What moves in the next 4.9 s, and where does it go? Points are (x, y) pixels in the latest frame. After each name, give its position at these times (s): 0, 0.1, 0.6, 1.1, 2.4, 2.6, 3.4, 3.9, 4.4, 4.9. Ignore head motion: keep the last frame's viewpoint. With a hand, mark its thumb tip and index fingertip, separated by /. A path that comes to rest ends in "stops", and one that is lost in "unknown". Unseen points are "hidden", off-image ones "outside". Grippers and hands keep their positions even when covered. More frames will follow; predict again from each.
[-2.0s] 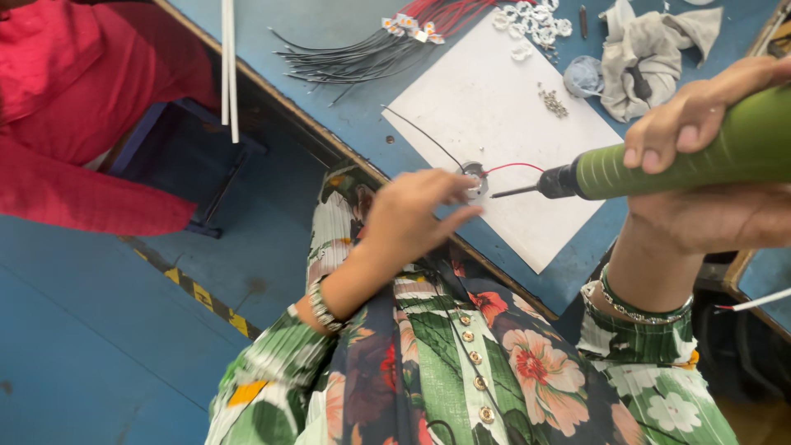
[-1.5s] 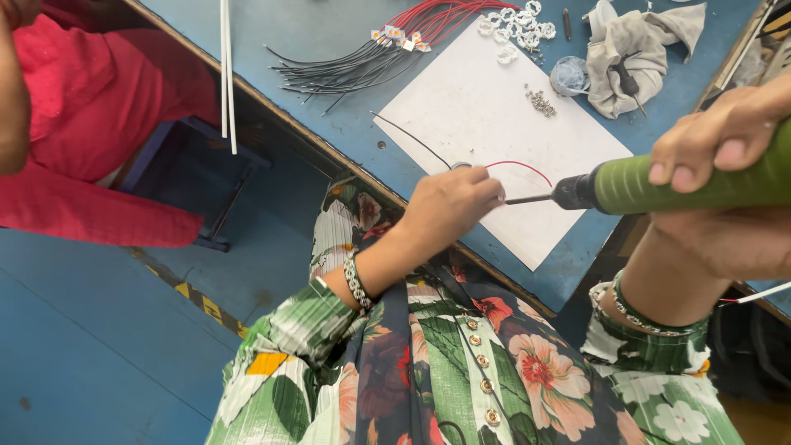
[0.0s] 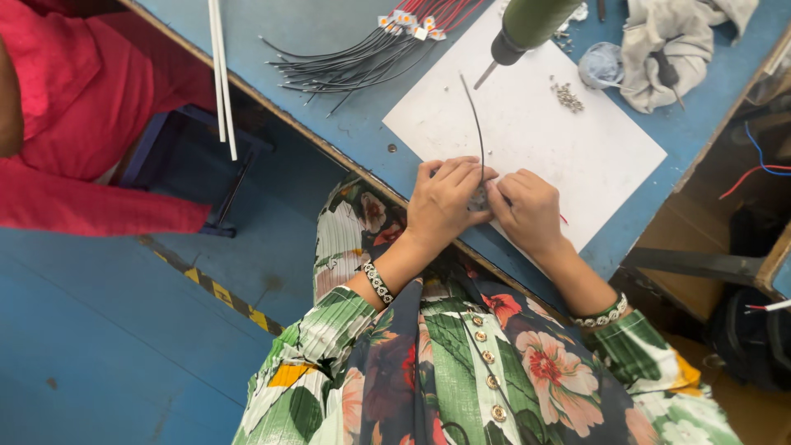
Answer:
LED chip with red and black wires: (484, 194) (484, 191) (489, 183) (506, 178) (502, 186) (509, 202) (492, 203) (481, 207) (486, 206) (467, 220)
white plastic LED holder ring: (480, 199) (483, 195) (473, 205) (477, 206) (479, 207) (500, 192) (501, 171) (485, 179) (430, 184) (463, 236)
left hand: (492, 204)/(489, 174) (492, 202)/(490, 174) (492, 224)/(484, 154) (468, 218)/(471, 205) (479, 221)/(473, 196) (499, 211)/(499, 179) (503, 190)/(501, 154) (483, 197)/(476, 159) (433, 196)/(422, 174) (463, 250)/(456, 221)
right hand: (487, 186)/(500, 197) (490, 185)/(501, 198) (509, 176)/(511, 188) (521, 169)/(514, 180) (513, 193)/(515, 191) (519, 204)/(520, 202) (494, 218)/(503, 207) (498, 210)/(487, 222) (501, 211)/(494, 211) (478, 224)/(484, 218)

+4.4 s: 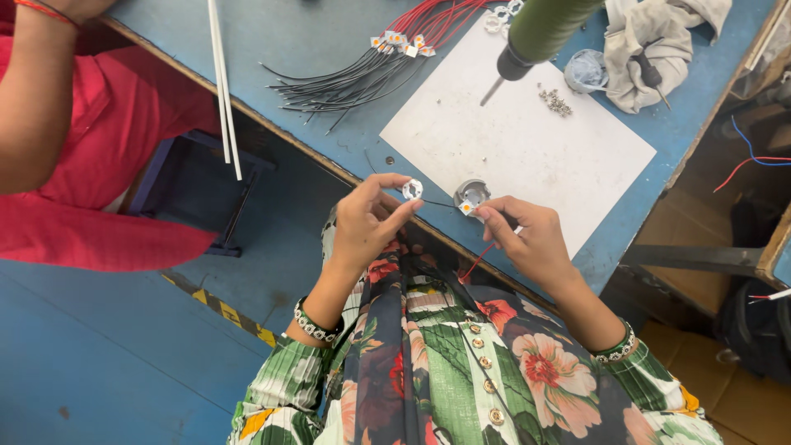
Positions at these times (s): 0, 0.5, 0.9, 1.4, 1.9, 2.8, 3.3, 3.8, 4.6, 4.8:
LED chip with red and black wires: (467, 208) (448, 222) (456, 237) (459, 244) (462, 236) (469, 260) (469, 266) (468, 276) (471, 246) (468, 227)
white plastic LED holder ring: (412, 189) (445, 238) (456, 249) (459, 244) (462, 236) (469, 260) (469, 266) (468, 276) (471, 246) (467, 225)
left hand: (415, 201)/(403, 180) (446, 251)/(438, 224) (450, 263)/(456, 244) (446, 247)/(464, 249) (424, 269)/(422, 256) (451, 266)/(445, 255) (450, 264)/(443, 261) (455, 273)/(445, 268) (452, 253)/(443, 247) (453, 230)/(445, 223)
right hand: (482, 212)/(476, 212) (460, 226)/(464, 219) (465, 235)/(472, 229) (468, 246)/(477, 237) (471, 239)/(479, 232) (482, 254)/(490, 250) (480, 259)/(491, 257) (487, 270)/(489, 271) (482, 249)/(493, 244) (482, 232)/(486, 230)

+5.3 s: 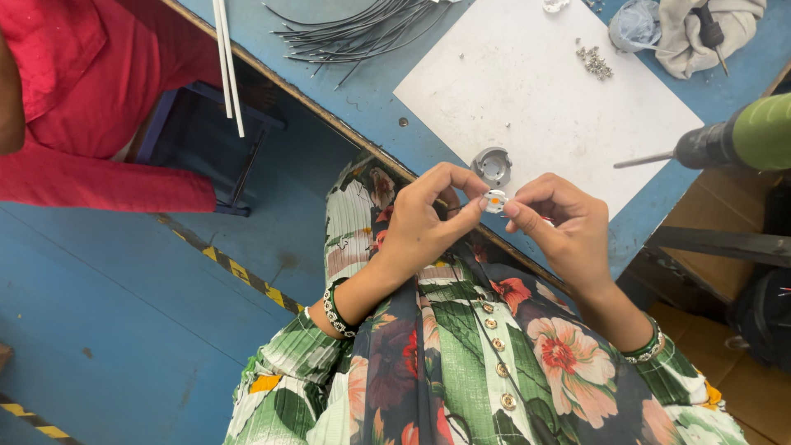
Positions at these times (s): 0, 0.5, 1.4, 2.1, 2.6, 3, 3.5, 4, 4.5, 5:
LED chip with red and black wires: (496, 200) (507, 249) (516, 258) (502, 175) (495, 158) (493, 159) (499, 149) (505, 139) hidden hidden
white plastic LED holder ring: (494, 200) (507, 249) (516, 258) (502, 175) (495, 160) (493, 161) hidden hidden hidden hidden
left hand: (481, 204)/(477, 191) (490, 241)/(488, 239) (501, 254)/(495, 242) (491, 175)/(487, 164) (489, 155)/(495, 148) (488, 152)/(486, 150) (494, 158)/(489, 136) (489, 149)/(486, 145) (491, 155)/(484, 148) (489, 161)/(484, 157)
right hand: (509, 209)/(512, 206) (514, 250)/(525, 253) (523, 255)/(543, 258) (517, 182)/(518, 183) (510, 159)/(518, 156) (506, 160)/(513, 160) (504, 155)/(507, 147) (510, 150)/(512, 147) (506, 155)/(511, 151) (512, 154)/(520, 147)

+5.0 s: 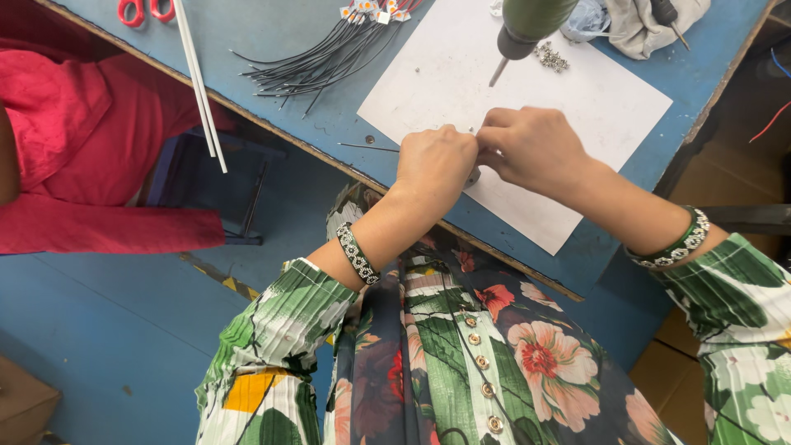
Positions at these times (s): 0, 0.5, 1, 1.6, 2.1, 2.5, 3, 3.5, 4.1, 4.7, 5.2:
LED chip with red and black wires: hidden hidden hidden (483, 156) (483, 155) (471, 161) (466, 167) stops
left hand: (462, 167)/(457, 163) (457, 166)/(456, 169) (456, 167)/(458, 165) (460, 179)/(463, 167) (461, 172)/(463, 170) (449, 185)/(456, 176) (441, 186)/(459, 174) (444, 188)/(458, 176) stops
right hand: (479, 157)/(485, 149) (486, 150)/(489, 146) (489, 159)/(485, 149) (472, 192)/(478, 163) (470, 186)/(477, 169) (470, 193)/(474, 170) (480, 195)/(490, 157) (464, 199)/(471, 150) (498, 170)/(491, 144) (541, 125)/(541, 119) (538, 139)/(534, 126)

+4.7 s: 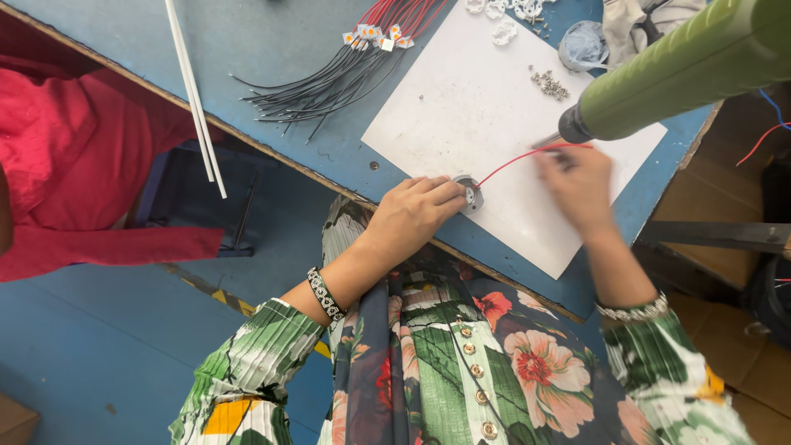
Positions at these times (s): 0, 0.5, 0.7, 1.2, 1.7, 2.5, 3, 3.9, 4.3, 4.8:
green electric screwdriver: (680, 64) (680, 64) (680, 64) (680, 64) (680, 64) (672, 84) (666, 196) (611, 181) (604, 185) (642, 184)
right hand: (541, 153)/(540, 147) (538, 167)/(534, 154) (521, 146)/(516, 134) (515, 148)/(510, 139) (530, 144)/(527, 134) (699, 123)/(719, 49) outside/(725, 100) (764, 266)/(590, 132) (765, 259)/(595, 139) outside/(666, 125)

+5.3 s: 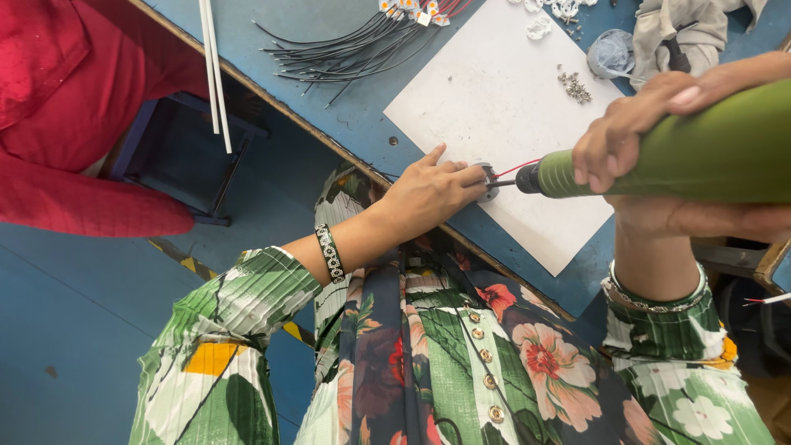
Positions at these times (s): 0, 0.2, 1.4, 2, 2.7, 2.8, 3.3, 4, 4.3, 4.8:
green electric screwdriver: (686, 151) (681, 149) (717, 202) (706, 177) (710, 123) (711, 124) (715, 126) (711, 149) (702, 155) (699, 181)
left hand: (468, 195)/(478, 191) (467, 195)/(478, 191) (453, 94)/(452, 83) (448, 68)/(446, 65) (511, 99)/(513, 105) (512, 100)/(512, 106) (514, 104)/(511, 110) (492, 221)/(459, 149) (495, 198)/(495, 155) (467, 200)/(482, 177)
right hand: outside/(676, 107) outside/(632, 135) (780, 208)/(772, 202) outside/(754, 176) outside outside outside outside/(774, 164) outside/(784, 146) outside/(749, 168)

